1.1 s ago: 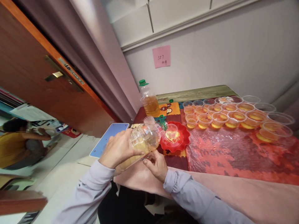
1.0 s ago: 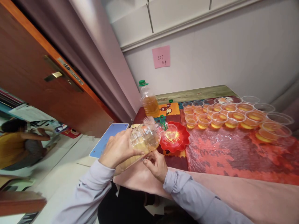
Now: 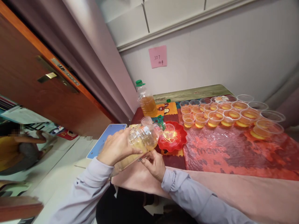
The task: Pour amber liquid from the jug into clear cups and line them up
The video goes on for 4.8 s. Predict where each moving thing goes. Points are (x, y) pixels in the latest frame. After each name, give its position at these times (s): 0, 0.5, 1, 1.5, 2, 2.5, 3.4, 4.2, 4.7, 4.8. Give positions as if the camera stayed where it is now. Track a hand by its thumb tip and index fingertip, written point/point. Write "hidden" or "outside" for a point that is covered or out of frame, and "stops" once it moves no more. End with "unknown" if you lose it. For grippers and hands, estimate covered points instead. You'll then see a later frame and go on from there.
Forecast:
clear plastic jug with green handle: (139, 142) (140, 141) (140, 141) (140, 141) (139, 141) (140, 141) (139, 142) (133, 141) (120, 150) (121, 149)
left hand: (142, 149)/(135, 129) (143, 149)/(136, 128) (142, 149)/(136, 127) (141, 149)/(134, 128) (140, 149)/(134, 128) (141, 149)/(134, 128) (140, 148)/(134, 128) (136, 148)/(122, 136) (130, 156)/(112, 150) (129, 157)/(113, 151)
right hand: (140, 161)/(144, 157) (140, 161)/(144, 156) (140, 160)/(144, 156) (140, 161)/(143, 157) (140, 162)/(143, 158) (140, 162)/(143, 157) (140, 162)/(143, 158) (143, 158)/(149, 140) (140, 163)/(141, 162) (144, 159)/(145, 158)

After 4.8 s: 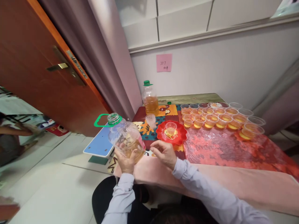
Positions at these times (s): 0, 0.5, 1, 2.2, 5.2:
clear plastic cup: (171, 129) (171, 128) (172, 126) (233, 129) (234, 129)
right hand: (151, 148)/(151, 148) (170, 132)/(173, 121) (168, 130)/(172, 121) (228, 127)/(237, 125) (173, 129)/(173, 122)

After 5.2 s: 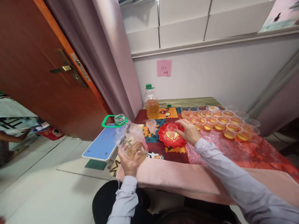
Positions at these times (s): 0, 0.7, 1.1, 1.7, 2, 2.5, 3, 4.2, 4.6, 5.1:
clear plastic jug with green handle: (130, 140) (131, 143) (144, 135) (149, 135) (151, 134) stops
left hand: (139, 151)/(122, 144) (140, 149)/(121, 143) (146, 147)/(131, 132) (150, 145)/(141, 129) (152, 143)/(143, 128) (152, 143)/(144, 128) (151, 142)/(143, 128) (152, 140)/(144, 124) stops
right hand: (175, 130)/(175, 123) (167, 133)/(175, 121) (153, 156)/(153, 142) (156, 151)/(153, 149) (159, 146)/(154, 150) (158, 147)/(152, 149) (157, 148)/(152, 149) stops

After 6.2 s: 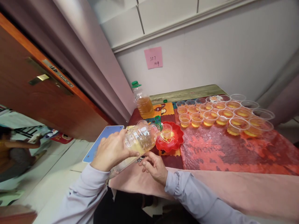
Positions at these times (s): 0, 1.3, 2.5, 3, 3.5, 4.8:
clear plastic jug with green handle: (137, 141) (122, 145) (121, 144) (120, 144) hidden (124, 145)
clear plastic cup: (166, 131) (166, 131) (205, 125) (220, 126) stops
left hand: (137, 151)/(129, 135) (131, 154)/(118, 146) (131, 154)/(114, 148) (131, 154)/(113, 148) unknown
right hand: (142, 163)/(140, 156) (149, 154)/(149, 154) (197, 127)/(205, 121) (214, 125)/(223, 121) (210, 120)/(218, 114) (144, 129)/(144, 128)

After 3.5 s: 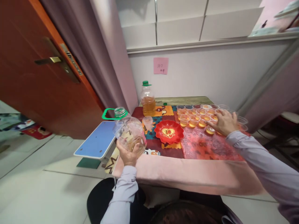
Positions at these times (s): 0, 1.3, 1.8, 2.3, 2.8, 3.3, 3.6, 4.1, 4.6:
clear plastic jug with green handle: hidden (130, 135) (129, 135) (128, 136) (131, 132) (145, 131) (146, 131) (148, 129) (148, 128)
clear plastic cup: hidden (147, 120) (167, 124) (169, 128) stops
right hand: (205, 119)/(210, 116) (148, 123)/(148, 123) (168, 125)/(169, 127) (170, 129)/(170, 122) (166, 130)/(172, 121) stops

